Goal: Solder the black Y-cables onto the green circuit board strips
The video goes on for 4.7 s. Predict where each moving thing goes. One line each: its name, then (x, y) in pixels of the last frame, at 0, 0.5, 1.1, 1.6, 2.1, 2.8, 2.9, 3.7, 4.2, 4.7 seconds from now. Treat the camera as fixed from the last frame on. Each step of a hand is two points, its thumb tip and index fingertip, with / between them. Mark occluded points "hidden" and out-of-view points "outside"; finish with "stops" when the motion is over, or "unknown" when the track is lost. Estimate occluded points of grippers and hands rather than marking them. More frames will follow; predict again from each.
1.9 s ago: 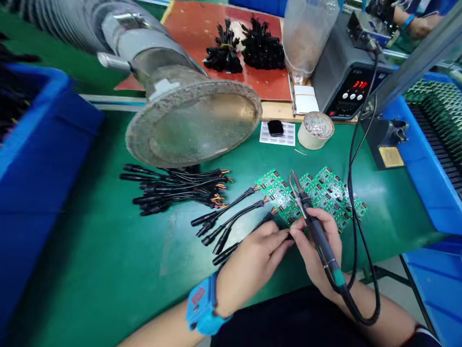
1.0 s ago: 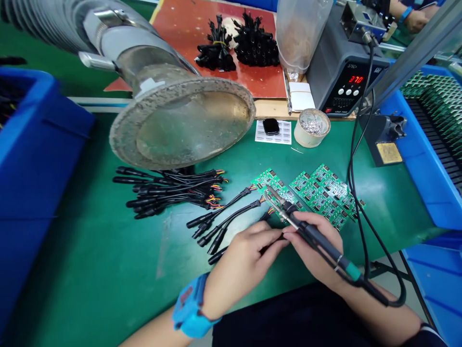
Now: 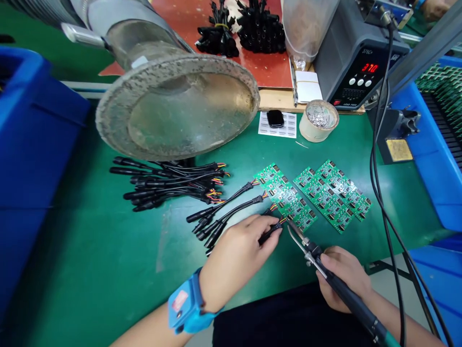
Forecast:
black Y-cable: (266, 234) (266, 235) (277, 227) (279, 224) stops

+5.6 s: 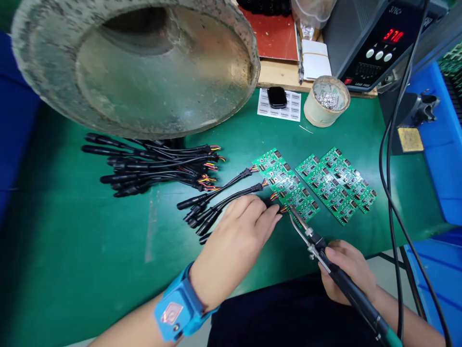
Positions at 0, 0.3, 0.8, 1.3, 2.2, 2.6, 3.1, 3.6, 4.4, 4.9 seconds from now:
soldering iron: (342, 280) (349, 268) (343, 259) (358, 276) (348, 276) (363, 269) (343, 240) (360, 256) (359, 265) (361, 265)
black Y-cable: (279, 212) (279, 213) (271, 222) (276, 220) stops
left hand: (279, 222)/(278, 208) (280, 223)/(280, 209) (284, 220)/(279, 212) (285, 221)/(279, 215) (287, 221)/(279, 214) (287, 219)/(278, 214) (288, 221)/(282, 215) (289, 218)/(281, 215) stops
right hand: (326, 264)/(328, 251) (329, 254)/(333, 243) (319, 246)/(322, 232) (331, 264)/(334, 251) (329, 267)/(333, 250) (341, 258)/(347, 245) (323, 234)/(326, 221) (340, 245)/(343, 236) (335, 257)/(338, 249) (338, 257)/(343, 248)

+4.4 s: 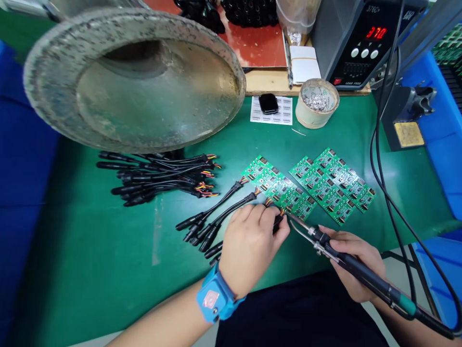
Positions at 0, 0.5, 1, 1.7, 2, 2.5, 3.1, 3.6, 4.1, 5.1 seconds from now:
soldering iron: (354, 266) (355, 266) (353, 268) (348, 268) (358, 265) (327, 235) (326, 232) (336, 227) (333, 232) (334, 235)
black Y-cable: (276, 223) (277, 223) (276, 224) (279, 221) (279, 223) (271, 210) (243, 227) stops
black Y-cable: hidden hidden hidden hidden hidden hidden (148, 164) (285, 248) (289, 250) (271, 250)
left hand: (284, 217)/(278, 216) (283, 217)/(277, 218) (283, 222)/(279, 213) (279, 228)/(281, 221) (279, 227)/(282, 222) (272, 223)/(276, 219) (145, 173)/(152, 162) (287, 233)/(283, 237) (297, 237)/(293, 226) (289, 229)/(282, 228)
right hand: (331, 258)/(331, 250) (334, 258)/(335, 249) (333, 260)/(333, 251) (328, 262)/(326, 252) (338, 257)/(340, 247) (312, 229)/(306, 211) (308, 228)/(308, 211) (306, 224)/(315, 200) (302, 225)/(312, 209) (305, 226)/(310, 214)

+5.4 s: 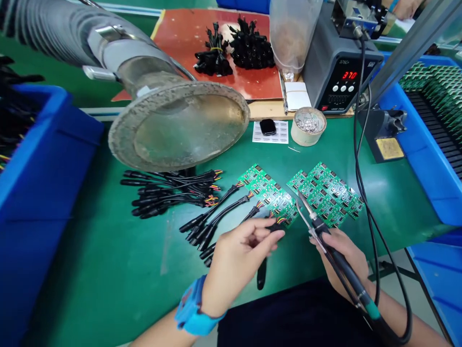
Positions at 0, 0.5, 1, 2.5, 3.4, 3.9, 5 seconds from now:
soldering iron: (338, 259) (336, 282) (333, 281) (330, 280) (328, 283) (331, 279) (324, 278)
black Y-cable: (264, 255) (268, 243) (270, 242) (274, 238) (278, 234) stops
right hand: (324, 250)/(324, 238) (326, 273)/(320, 259) (322, 272)/(316, 257) (321, 271)/(314, 255) (318, 273)/(312, 257) (323, 271)/(317, 252) (318, 270)/(310, 253)

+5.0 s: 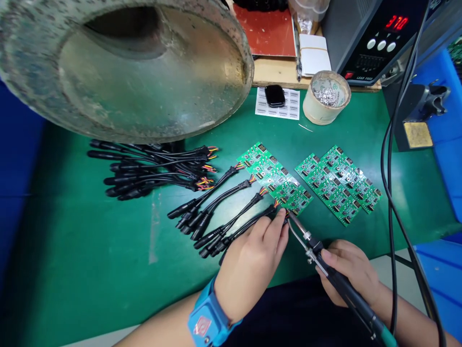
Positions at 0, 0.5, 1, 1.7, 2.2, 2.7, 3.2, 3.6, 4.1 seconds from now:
soldering iron: (336, 280) (349, 283) (346, 282) (344, 281) (351, 283) (346, 284) (346, 285) (352, 287) (356, 286)
black Y-cable: (284, 222) (284, 221) (283, 222) (283, 222) (281, 227) (277, 232) stops
left hand: (284, 228)/(284, 213) (285, 228)/(285, 212) (285, 227)/(286, 213) (285, 224)/(286, 214) (287, 225)/(285, 213) (287, 224)/(285, 217) (288, 223)/(284, 224) (287, 223)/(284, 223) (289, 231)/(285, 210)
right hand: (327, 267)/(323, 253) (337, 272)/(337, 259) (332, 271)/(331, 258) (332, 271)/(329, 258) (336, 270)/(336, 260) (333, 271)/(330, 260) (333, 271)/(329, 263) (339, 276)/(338, 266) (342, 274)/(347, 264)

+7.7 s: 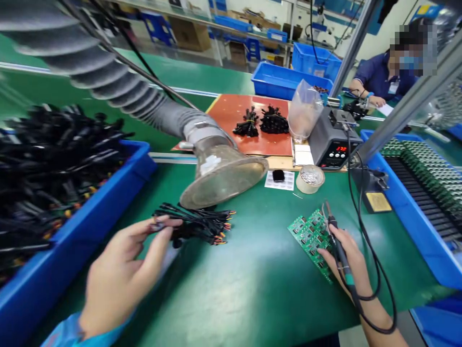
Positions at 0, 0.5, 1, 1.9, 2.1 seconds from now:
soldering iron: (341, 253) (324, 263) (314, 261) (333, 288) (333, 298)
black Y-cable: (167, 229) (278, 286) (275, 287) (254, 270) (257, 269)
left hand: (173, 234)/(176, 217) (290, 270)/(287, 263) (290, 265)/(290, 261) (272, 256)/(272, 251) (274, 259)/(276, 254)
right hand: (322, 247)/(328, 227) (301, 260)/(306, 234) (292, 257)/(295, 234) (317, 282)/(317, 267) (319, 290)/(316, 278)

